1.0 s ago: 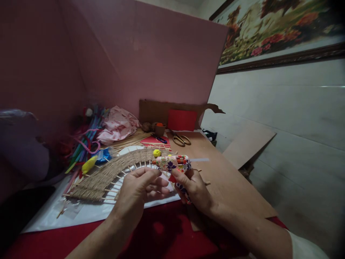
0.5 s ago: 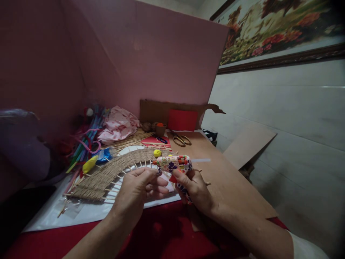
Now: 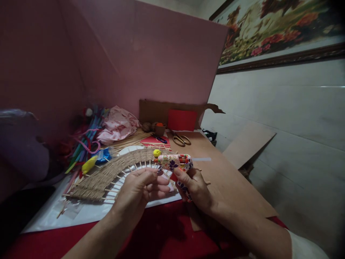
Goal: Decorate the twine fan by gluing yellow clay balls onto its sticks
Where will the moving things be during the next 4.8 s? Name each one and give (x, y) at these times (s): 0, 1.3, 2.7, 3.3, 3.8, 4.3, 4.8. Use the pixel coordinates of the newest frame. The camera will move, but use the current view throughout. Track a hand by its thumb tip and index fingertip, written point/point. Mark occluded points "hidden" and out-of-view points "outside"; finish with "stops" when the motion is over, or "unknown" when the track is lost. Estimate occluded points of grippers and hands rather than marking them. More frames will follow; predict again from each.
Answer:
left hand: (161, 173)/(161, 173) (164, 172)/(162, 178) (162, 173)/(160, 178) (166, 172)/(163, 180) (165, 171)/(163, 178) (164, 171)/(161, 175) (165, 169)/(160, 180)

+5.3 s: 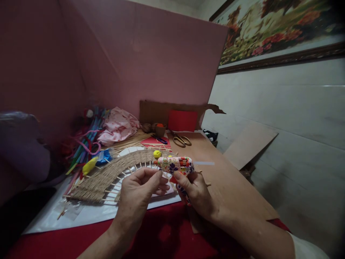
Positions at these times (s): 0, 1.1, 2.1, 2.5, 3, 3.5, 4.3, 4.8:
floral hot glue gun: (178, 167) (182, 163) (178, 169) (194, 151) (188, 153) (182, 160) (183, 160) (181, 162)
left hand: (165, 171)/(162, 174) (147, 163)/(141, 158) (157, 172)/(160, 178) (137, 166)/(142, 179) (153, 165)/(148, 160) (144, 158)/(144, 166) (168, 169)/(169, 176) (165, 171)/(164, 180)
right hand: (175, 170)/(179, 190) (178, 165)/(182, 186) (172, 178)/(174, 190) (191, 150)/(190, 162) (188, 155)/(185, 168) (182, 162)/(181, 181) (184, 161)/(180, 179) (182, 165)/(180, 186)

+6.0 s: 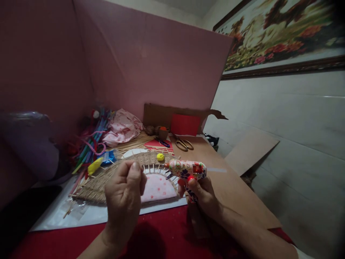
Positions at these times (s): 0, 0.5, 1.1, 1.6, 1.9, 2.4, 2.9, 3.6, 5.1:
floral hot glue gun: (189, 170) (182, 182) (178, 188) (179, 188) (174, 189) (171, 188) (170, 188) (171, 188) (177, 175)
left hand: (139, 162)/(142, 178) (160, 172)/(160, 172) (164, 169)/(165, 185) (164, 173)/(168, 181) (170, 171)/(166, 179) (169, 171)/(164, 178) (170, 171)/(166, 176) (166, 170)/(162, 177) (156, 173)/(159, 180)
right hand: (189, 179)/(181, 187) (184, 191)/(179, 172) (184, 184)/(179, 175) (183, 183)/(179, 175) (182, 179)/(177, 176) (182, 180)/(176, 176) (180, 180)/(175, 172) (180, 180)/(175, 172) (191, 178)/(179, 165)

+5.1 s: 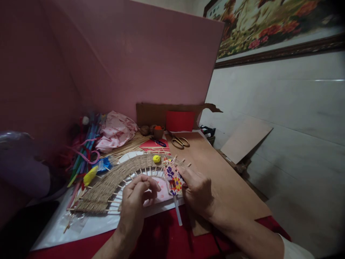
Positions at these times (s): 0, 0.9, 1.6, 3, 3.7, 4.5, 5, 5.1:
floral hot glue gun: (174, 178) (185, 163) (182, 166) (178, 168) (194, 152) (200, 155) (202, 159) (202, 159)
left hand: (151, 182)/(154, 189) (151, 175)/(151, 194) (157, 188)/(142, 206) (153, 181)/(157, 187) (144, 173)/(148, 188) (159, 183)/(159, 193) (166, 188)/(165, 192) (166, 190)/(167, 194)
right hand: (187, 181)/(175, 168) (186, 167)/(175, 175) (183, 167)/(177, 183) (180, 170)/(169, 183) (188, 158)/(188, 168) (200, 158)/(201, 153) (202, 163)/(199, 157) (204, 163)/(199, 157)

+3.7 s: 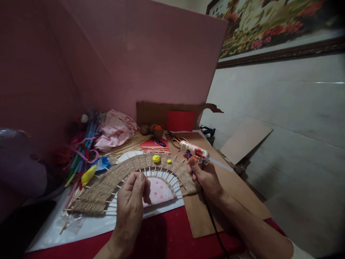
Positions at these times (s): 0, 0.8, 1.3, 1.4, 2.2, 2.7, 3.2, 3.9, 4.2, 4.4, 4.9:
floral hot glue gun: (195, 154) (201, 156) (202, 160) (202, 160) (210, 162) (208, 160) (203, 159) (209, 164) stops
small yellow clay ball: (169, 161) (169, 161) (169, 161) (169, 161) (169, 161) (169, 161) (169, 161) (169, 161) (169, 161) (166, 163) (175, 171)
left hand: (144, 174)/(148, 190) (159, 184)/(159, 195) (166, 190)/(165, 194) (166, 192)/(167, 196) (155, 197)/(167, 194) (153, 196)/(165, 193) (156, 195)/(166, 193) (162, 194)/(170, 182) (164, 194)/(169, 186) (164, 196)/(171, 186) (164, 184)/(169, 176)
right hand: (189, 159)/(189, 170) (200, 158)/(202, 153) (203, 164)/(199, 158) (204, 164)/(200, 158) (213, 166)/(209, 159) (209, 164)/(206, 158) (202, 163)/(202, 157) (186, 164)/(183, 167) (167, 162)/(168, 159) (165, 162)/(166, 162) (176, 168)/(173, 164)

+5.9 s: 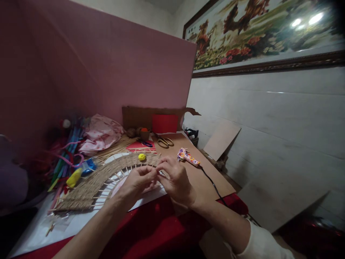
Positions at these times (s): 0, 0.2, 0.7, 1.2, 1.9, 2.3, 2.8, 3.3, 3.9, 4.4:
floral hot glue gun: (188, 157) (188, 157) (188, 157) (188, 157) (188, 157) (188, 157) (188, 157) (188, 157) (187, 153) (199, 155)
small yellow clay ball: (158, 172) (154, 173) (152, 174) (155, 175) (155, 175) (155, 175) (154, 176) (153, 172) (152, 170) (150, 171)
left hand: (158, 169)/(158, 175) (155, 169)/(156, 175) (154, 172)/(152, 181) (156, 174)/(153, 183) (156, 173)/(150, 185) (154, 171)/(154, 184) (154, 171)/(153, 184) (154, 170)/(153, 177) (155, 169)/(151, 178) (155, 173)/(152, 169)
right hand: (156, 173)/(153, 172) (152, 174)/(147, 172) (155, 173)/(153, 173) (155, 176)/(153, 174) (154, 178)/(152, 176) (154, 178)/(154, 176) (153, 179)/(153, 177) (159, 172)/(158, 164) (185, 156)/(186, 154) (198, 163)/(194, 161)

